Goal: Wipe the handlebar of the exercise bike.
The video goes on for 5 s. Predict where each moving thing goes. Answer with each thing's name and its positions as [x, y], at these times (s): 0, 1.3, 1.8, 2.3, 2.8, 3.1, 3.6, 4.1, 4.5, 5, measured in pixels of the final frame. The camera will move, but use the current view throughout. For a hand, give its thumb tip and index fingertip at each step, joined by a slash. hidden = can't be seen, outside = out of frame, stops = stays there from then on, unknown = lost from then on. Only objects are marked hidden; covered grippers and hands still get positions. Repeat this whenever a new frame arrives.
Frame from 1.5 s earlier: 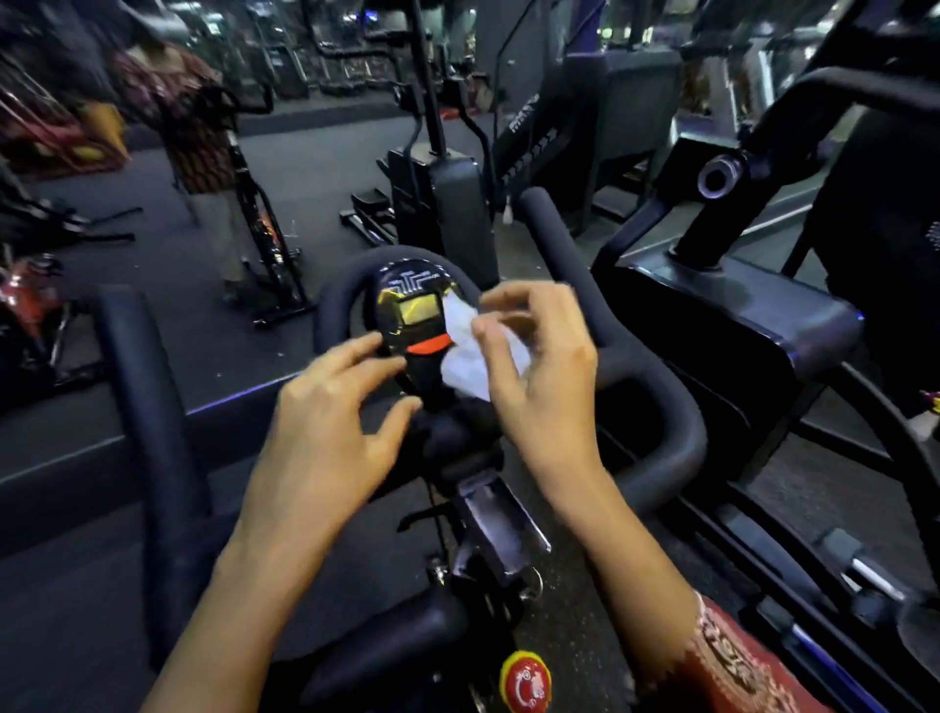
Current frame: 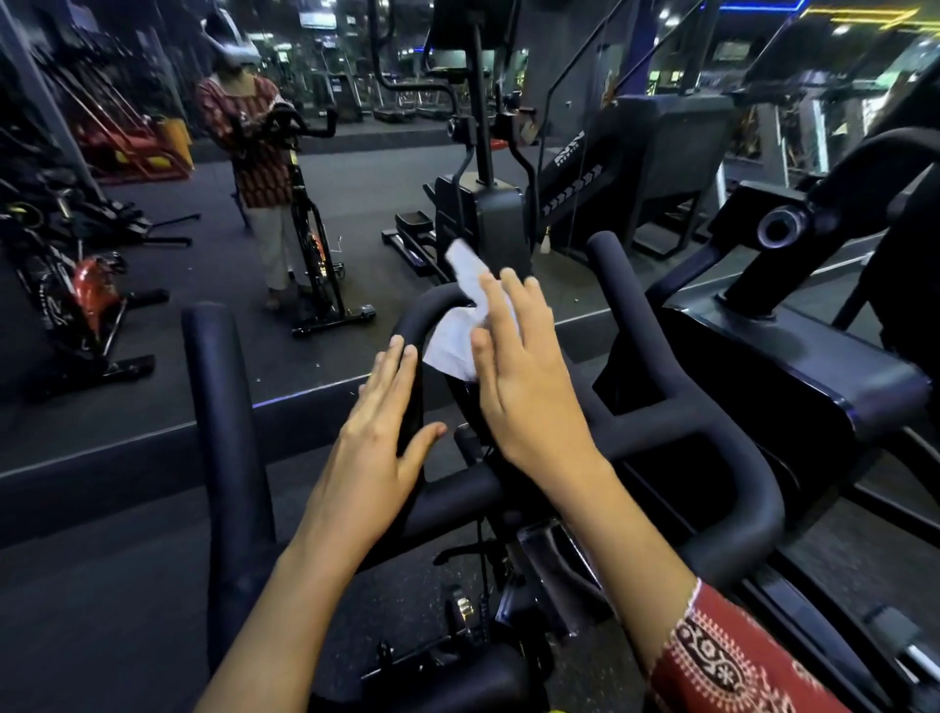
white wipe: [460, 326] [473, 376] [447, 323] [494, 472] [475, 372] [513, 353] [477, 408] [442, 353] [441, 336] [372, 464]
left hand: [436, 423]/[407, 344] [424, 423]/[400, 348] [425, 425]/[399, 348] [423, 418]/[400, 348] [419, 422]/[402, 352] [423, 420]/[403, 353] [420, 421]/[402, 350] [419, 423]/[402, 352] [420, 434]/[396, 362] [397, 517]/[376, 498]
right hand: [475, 331]/[484, 282] [492, 405]/[496, 340] [450, 328]/[503, 286] [516, 498]/[506, 436] [483, 411]/[494, 349] [494, 390]/[533, 324] [480, 457]/[487, 384] [445, 374]/[440, 316] [437, 370]/[423, 335] [400, 480]/[335, 462]

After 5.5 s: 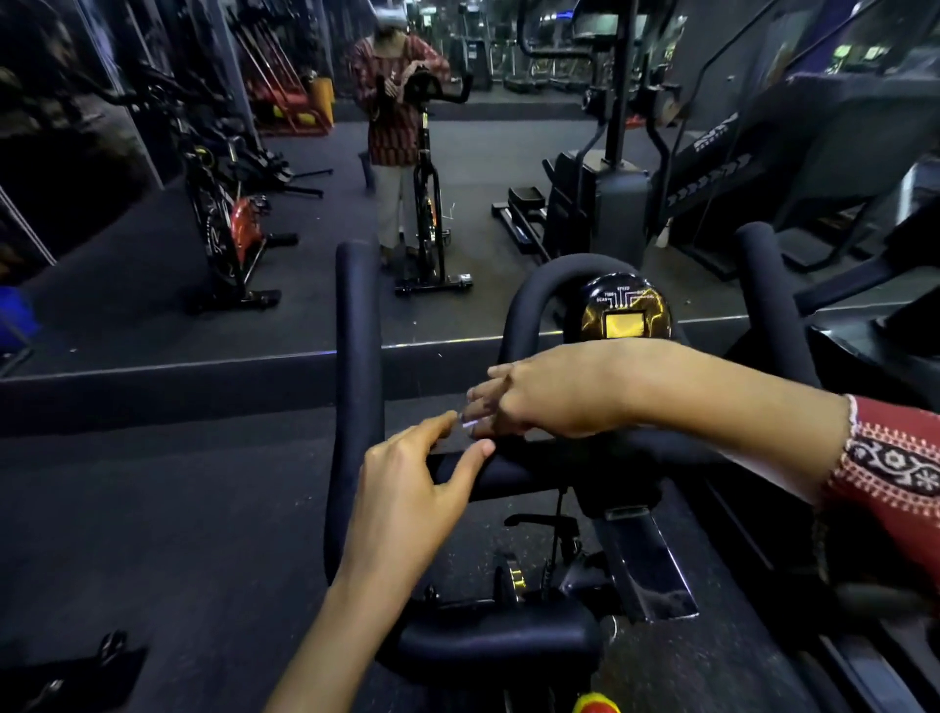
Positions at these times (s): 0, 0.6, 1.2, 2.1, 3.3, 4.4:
white wipe: [470, 423] [538, 277] [554, 257] [599, 258] [616, 285] [680, 411]
left hand: [490, 441]/[457, 402] [545, 280]/[521, 244] [582, 277]/[552, 220] [572, 277]/[565, 249] [582, 280]/[583, 249] [545, 373]/[541, 334]
right hand: [517, 423]/[473, 431] [541, 295]/[520, 276] [576, 265]/[543, 229] [595, 247]/[574, 251] [622, 296]/[601, 275] [694, 422]/[673, 388]

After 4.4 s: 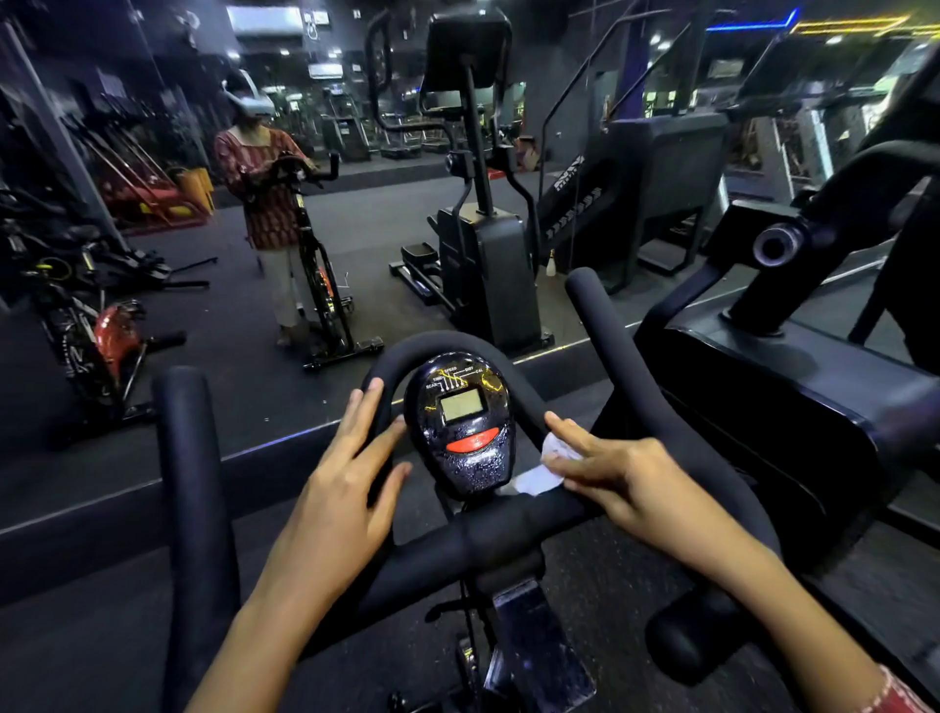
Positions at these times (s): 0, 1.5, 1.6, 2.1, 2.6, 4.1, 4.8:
white wipe: [546, 468] [427, 525] [396, 522] [537, 527] [500, 612] [505, 380] [469, 413]
left hand: [406, 464]/[397, 422] [402, 609]/[385, 519] [395, 617]/[369, 521] [473, 625]/[454, 527] [447, 619]/[450, 530] [424, 483]/[400, 392] [429, 485]/[381, 394]
right hand: [560, 476]/[536, 445] [488, 621]/[430, 541] [462, 603]/[409, 530] [542, 610]/[539, 568] [508, 692]/[495, 626] [491, 441]/[493, 374] [467, 464]/[457, 404]

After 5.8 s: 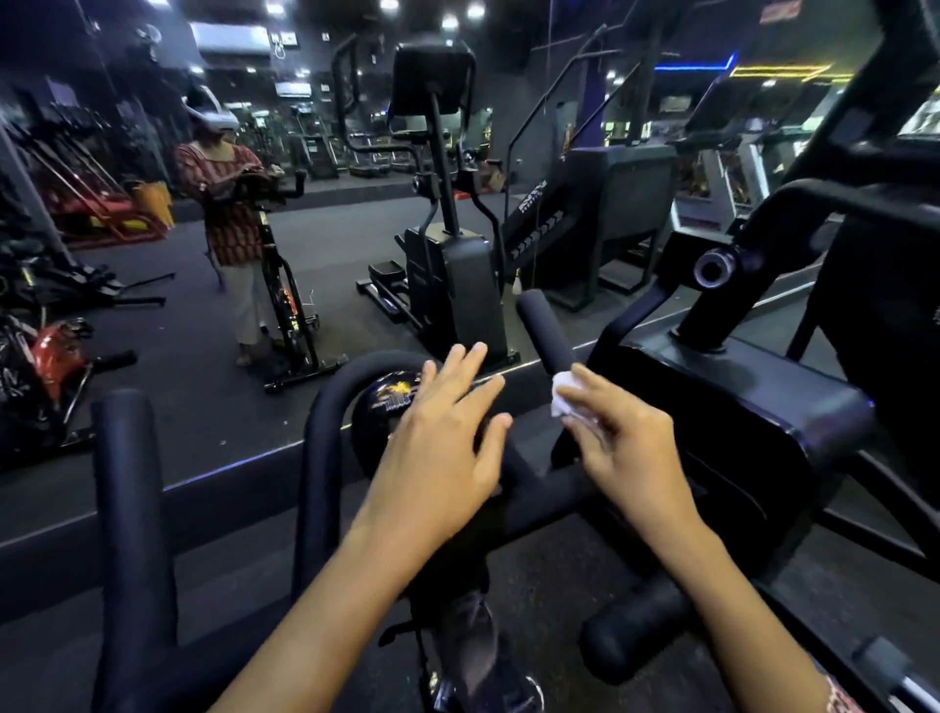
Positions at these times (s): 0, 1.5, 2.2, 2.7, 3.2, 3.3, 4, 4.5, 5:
white wipe: [567, 395] [558, 308] [522, 318] [605, 432] [604, 423] [635, 456] [603, 465] [514, 498] [450, 529]
left hand: [508, 409]/[500, 371] [490, 302]/[521, 308] [504, 303]/[526, 306] [593, 357]/[572, 366] [610, 470]/[595, 446] [604, 482]/[590, 452] [528, 520]/[552, 476] [460, 580]/[471, 521] [386, 620]/[394, 548]
right hand: [569, 423]/[557, 392] [543, 301]/[538, 296] [520, 323]/[509, 296] [605, 456]/[587, 423] [609, 431]/[596, 396] [636, 461]/[620, 438] [613, 483]/[591, 453] [527, 511]/[508, 460] [452, 574]/[440, 518]

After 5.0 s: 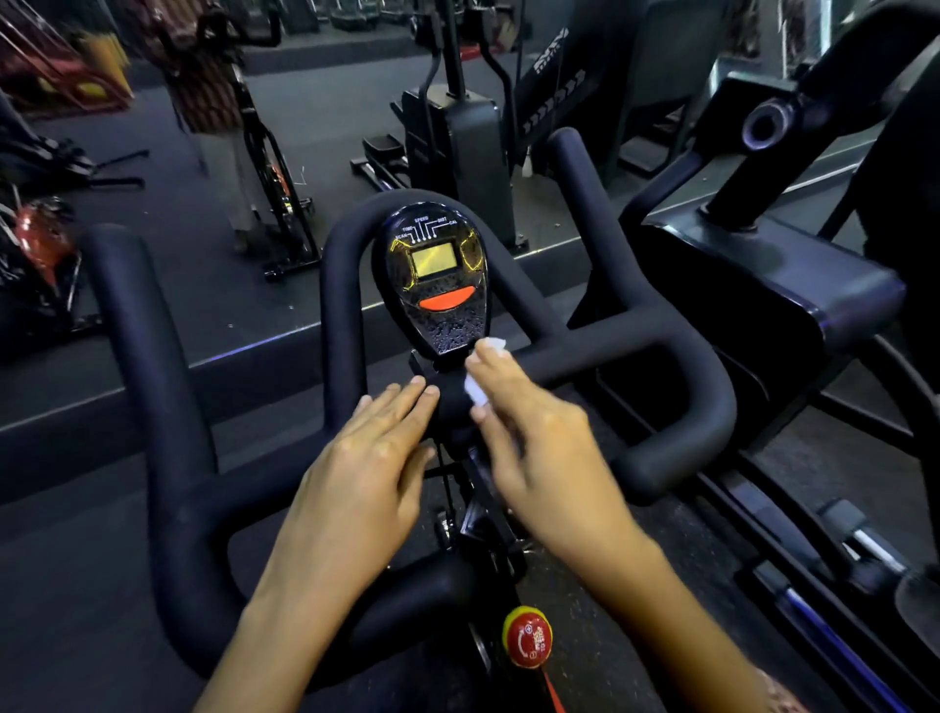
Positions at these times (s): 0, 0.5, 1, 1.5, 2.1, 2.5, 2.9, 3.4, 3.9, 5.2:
white wipe: [482, 373] [485, 440] [514, 482] [656, 437] [666, 457] [668, 478] [645, 484] [481, 551] [302, 623] [341, 647]
left hand: [419, 455]/[424, 392] [441, 454]/[427, 396] [439, 466]/[424, 399] [569, 468]/[567, 415] [670, 485]/[658, 440] [666, 487]/[653, 435] [607, 522]/[597, 476] [256, 667]/[272, 584] [186, 667]/[212, 553] [178, 622]/[208, 539]
right hand: [484, 414]/[471, 364] [483, 501]/[469, 464] [520, 517]/[505, 487] [649, 472]/[628, 438] [693, 448]/[658, 417] [688, 443]/[654, 415] [658, 454]/[618, 442] [323, 609]/[353, 576] [317, 621]/[353, 570] [346, 615]/[375, 563]

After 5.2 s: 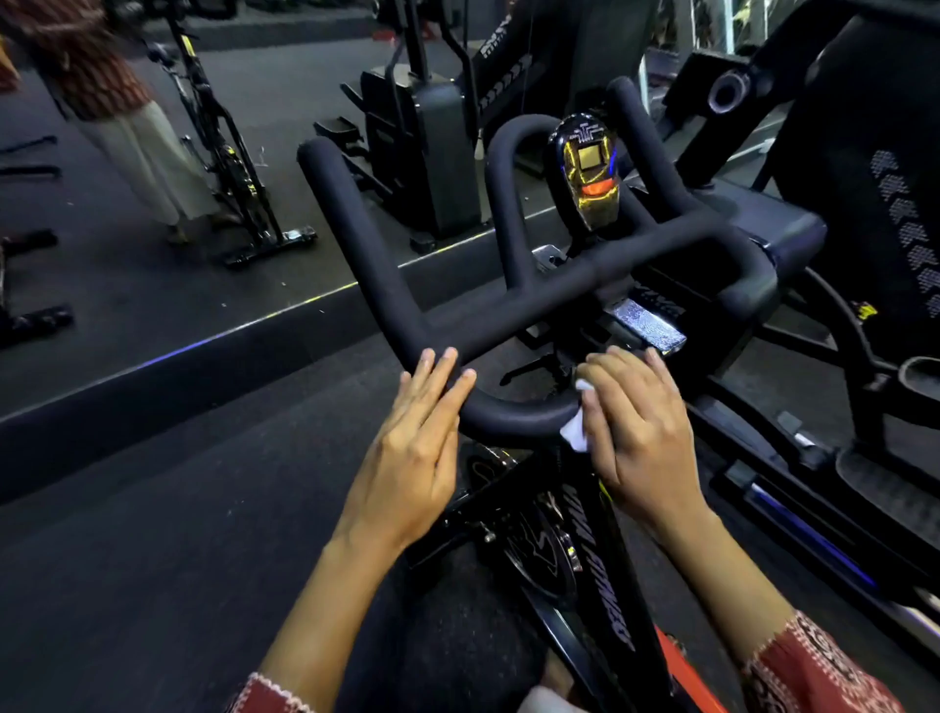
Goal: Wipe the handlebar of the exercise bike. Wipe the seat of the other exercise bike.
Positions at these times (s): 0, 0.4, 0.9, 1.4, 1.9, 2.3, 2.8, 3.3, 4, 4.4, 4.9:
white wipe: [577, 418] [577, 405] [542, 420] outside hidden hidden hidden hidden hidden hidden hidden
left hand: [462, 412]/[460, 363] [525, 429]/[509, 391] [495, 462]/[479, 430] outside unknown
right hand: [590, 385]/[585, 365] [604, 363]/[595, 354] [549, 441]/[532, 410] outside unknown

